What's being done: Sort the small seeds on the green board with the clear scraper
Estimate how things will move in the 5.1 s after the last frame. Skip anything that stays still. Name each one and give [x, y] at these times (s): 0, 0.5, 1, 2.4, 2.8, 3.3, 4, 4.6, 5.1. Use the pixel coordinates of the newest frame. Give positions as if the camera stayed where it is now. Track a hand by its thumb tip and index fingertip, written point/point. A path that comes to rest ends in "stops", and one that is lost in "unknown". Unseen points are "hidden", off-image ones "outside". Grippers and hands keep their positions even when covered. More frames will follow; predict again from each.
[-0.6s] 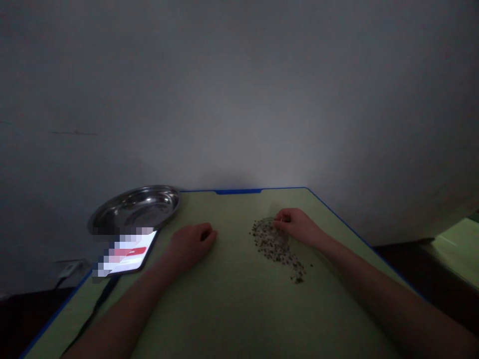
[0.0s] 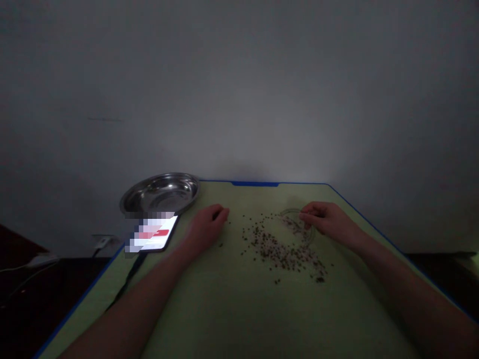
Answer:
clear plastic protractor scraper: [294, 225] [274, 201] [231, 211] [229, 231] [244, 282] [283, 264] [302, 273] [300, 276] [297, 294]
pile of small mixed seeds: [283, 251] [283, 251] [283, 251] [283, 251] [288, 258] [281, 254] [279, 251] [276, 248] [274, 243]
left hand: [228, 211]/[224, 224] [208, 198]/[203, 213] [198, 193]/[198, 199] [198, 197]/[204, 190] [220, 207]/[218, 217] [230, 208]/[223, 228] [233, 212]/[225, 232] stops
right hand: [300, 217]/[302, 221] [272, 195]/[275, 200] [234, 206]/[232, 209] [228, 220]/[225, 222] [236, 269]/[230, 271] [282, 250]/[283, 255] [298, 261]/[297, 268] [295, 265]/[296, 275] [295, 277]/[295, 283]

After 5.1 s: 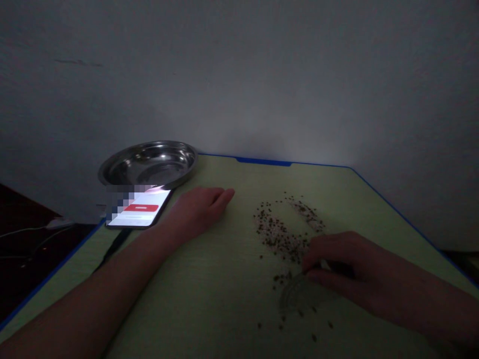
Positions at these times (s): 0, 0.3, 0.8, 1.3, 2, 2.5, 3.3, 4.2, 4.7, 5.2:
clear plastic protractor scraper: [307, 293] [288, 291] [306, 259] [289, 289] [309, 320] [330, 316] outside outside [413, 300] [293, 285]
right hand: [307, 274]/[305, 280] [290, 274]/[288, 282] [306, 247]/[306, 256] [288, 275]/[289, 283] [315, 296]/[314, 305] [336, 297]/[334, 305] [297, 337]/[295, 347] outside [427, 290]/[422, 295] [298, 270]/[297, 275]

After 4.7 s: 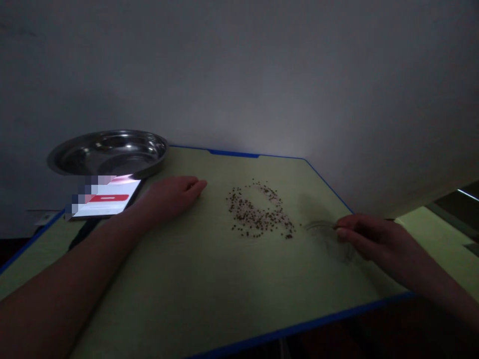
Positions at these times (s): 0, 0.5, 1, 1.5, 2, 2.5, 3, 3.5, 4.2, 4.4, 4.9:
clear plastic protractor scraper: [329, 240] [255, 244] [269, 189] [256, 179] [228, 209] [270, 174] [233, 193] [257, 198] [258, 230] [265, 238] [307, 252]
pile of small mixed seeds: [258, 212] [258, 212] [263, 200] [263, 205] [259, 213] [261, 214] [258, 213] [259, 220] [251, 231] [254, 230] [259, 227]
left hand: [205, 184]/[199, 193] [203, 185]/[195, 197] [201, 184]/[193, 198] [201, 182]/[193, 199] [197, 173]/[190, 192] [197, 173]/[191, 193] [198, 173]/[190, 193] [199, 175]/[190, 194] stops
right hand: [335, 232]/[335, 236] [259, 233]/[258, 238] [271, 178]/[271, 184] [259, 173]/[261, 178] [223, 196]/[221, 199] [272, 166]/[276, 173] [232, 185]/[231, 188] [259, 187]/[259, 194] [263, 218]/[262, 224] [269, 227]/[269, 234] [308, 238]/[308, 247]

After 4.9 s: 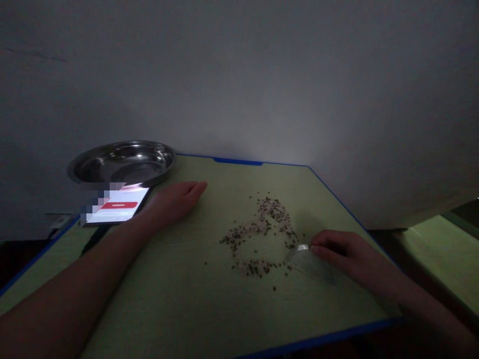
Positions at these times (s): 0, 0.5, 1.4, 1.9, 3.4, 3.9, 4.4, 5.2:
clear plastic protractor scraper: [311, 263] [323, 286] [313, 288] [306, 277] [307, 274] [299, 276] [295, 288] [279, 303]
right hand: [312, 248]/[312, 258] [320, 265]/[322, 276] [312, 270]/[313, 281] [308, 261]/[307, 271] [310, 257]/[309, 267] [301, 258]/[301, 267] [292, 266]/[293, 277] [281, 279]/[280, 289]

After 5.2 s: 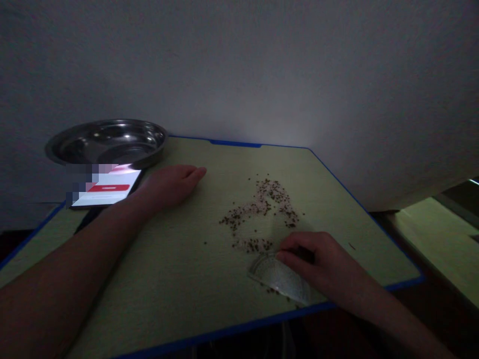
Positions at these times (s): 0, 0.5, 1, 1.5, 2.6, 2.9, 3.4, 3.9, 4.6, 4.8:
clear plastic protractor scraper: [278, 277] [262, 302] [268, 285] [241, 246] [289, 210] [274, 209] [206, 231] [263, 202] [293, 234] [288, 205]
pile of small mixed seeds: [260, 213] [260, 213] [260, 213] [259, 205] [261, 204] [255, 202] [270, 198] [266, 202] [272, 201] [271, 199]
right hand: [280, 256]/[279, 265] [263, 284]/[263, 295] [271, 269]/[274, 278] [248, 233]/[249, 239] [293, 202]/[291, 205] [275, 210]/[275, 213] [211, 225]/[219, 227] [269, 197]/[273, 203] [301, 229]/[296, 237] [293, 201]/[293, 212]

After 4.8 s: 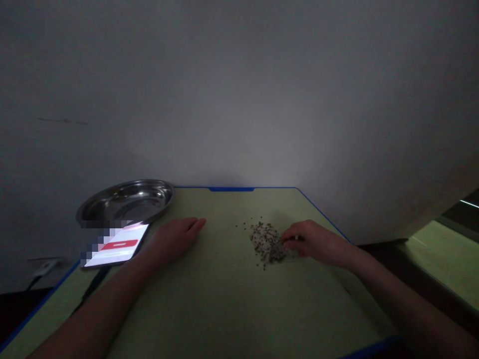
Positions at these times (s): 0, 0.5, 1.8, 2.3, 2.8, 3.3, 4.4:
clear plastic protractor scraper: [283, 249] [299, 259] [262, 210] [229, 234] [233, 236] [248, 261] [232, 286]
pile of small mixed seeds: [267, 243] [264, 243] [264, 243] [257, 243] [254, 251] [252, 252] [253, 234]
right hand: [287, 244]/[289, 255] [300, 256]/[300, 253] [265, 207]/[263, 208] [229, 227]/[222, 228] [237, 229]/[234, 230] [251, 256]/[250, 261] [233, 276]/[228, 281]

